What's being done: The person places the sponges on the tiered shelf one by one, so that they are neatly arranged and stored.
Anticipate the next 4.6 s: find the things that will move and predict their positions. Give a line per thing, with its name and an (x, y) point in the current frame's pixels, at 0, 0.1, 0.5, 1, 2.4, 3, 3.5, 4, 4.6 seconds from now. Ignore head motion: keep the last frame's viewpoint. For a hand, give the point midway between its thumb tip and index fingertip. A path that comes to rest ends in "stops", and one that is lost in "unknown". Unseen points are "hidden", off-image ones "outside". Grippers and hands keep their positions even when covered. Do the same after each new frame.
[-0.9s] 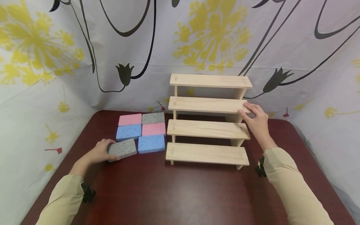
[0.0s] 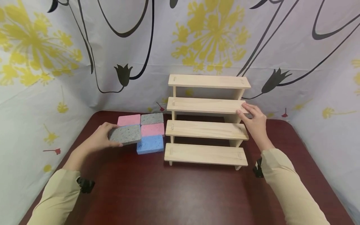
grey sponge: (125, 134) (127, 132) (133, 123) (139, 115) (172, 101) (183, 95) (195, 91) (206, 86) (218, 78)
left hand: (123, 136) (125, 134) (131, 126) (136, 118) (169, 102) (180, 97) (193, 92) (204, 86) (216, 77)

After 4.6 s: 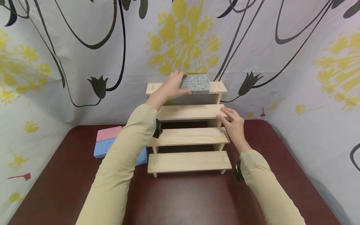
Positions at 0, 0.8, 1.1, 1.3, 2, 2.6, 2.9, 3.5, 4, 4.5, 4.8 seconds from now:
grey sponge: (195, 84) (202, 84) stops
blue sponge: (142, 157) (142, 157) (142, 157) (142, 157) (142, 157) (142, 157) (142, 157) (142, 157) (125, 157) stops
left hand: (193, 83) (201, 84) (201, 85) (201, 85) (189, 88) (147, 98) (135, 114) (130, 147) (129, 156) stops

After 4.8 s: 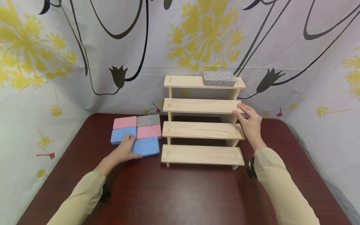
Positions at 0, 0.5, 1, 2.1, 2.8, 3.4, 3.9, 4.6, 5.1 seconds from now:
blue sponge: (146, 147) (140, 138) (138, 121) (158, 95) (183, 77) (187, 76) stops
left hand: (143, 147) (137, 139) (134, 126) (152, 98) (177, 78) (184, 74) (183, 77) (160, 87) (142, 115)

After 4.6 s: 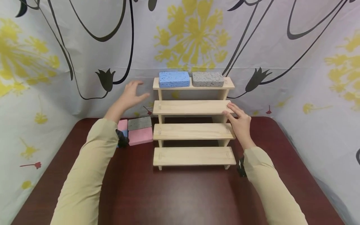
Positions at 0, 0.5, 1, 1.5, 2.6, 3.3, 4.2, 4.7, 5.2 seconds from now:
blue sponge: (124, 134) (124, 134) (124, 134) (113, 140) (112, 137) (125, 121) (154, 107) (181, 103) (202, 101)
left hand: (149, 89) (132, 118) (118, 137) (113, 142) (111, 139) (124, 124) (152, 108) (180, 103) (201, 100)

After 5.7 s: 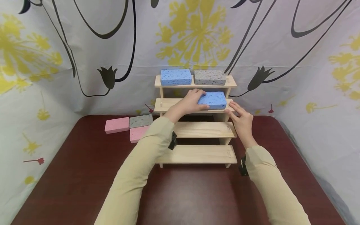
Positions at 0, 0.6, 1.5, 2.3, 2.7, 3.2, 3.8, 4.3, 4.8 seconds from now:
pink sponge: (138, 134) (138, 134) (138, 134) (142, 133) (140, 137) (136, 135) (133, 124) (140, 110) (163, 101)
left hand: (211, 100) (205, 101) (154, 114) (143, 135) (140, 139) (137, 136) (133, 126) (140, 113) (164, 102)

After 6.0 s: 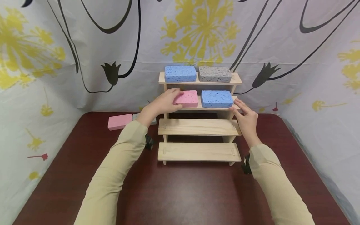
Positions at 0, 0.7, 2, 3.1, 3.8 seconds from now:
pink sponge: (120, 122) (120, 122) (123, 128) (133, 131) (165, 130)
left hand: (186, 99) (155, 103) (120, 131) (131, 135) (163, 132)

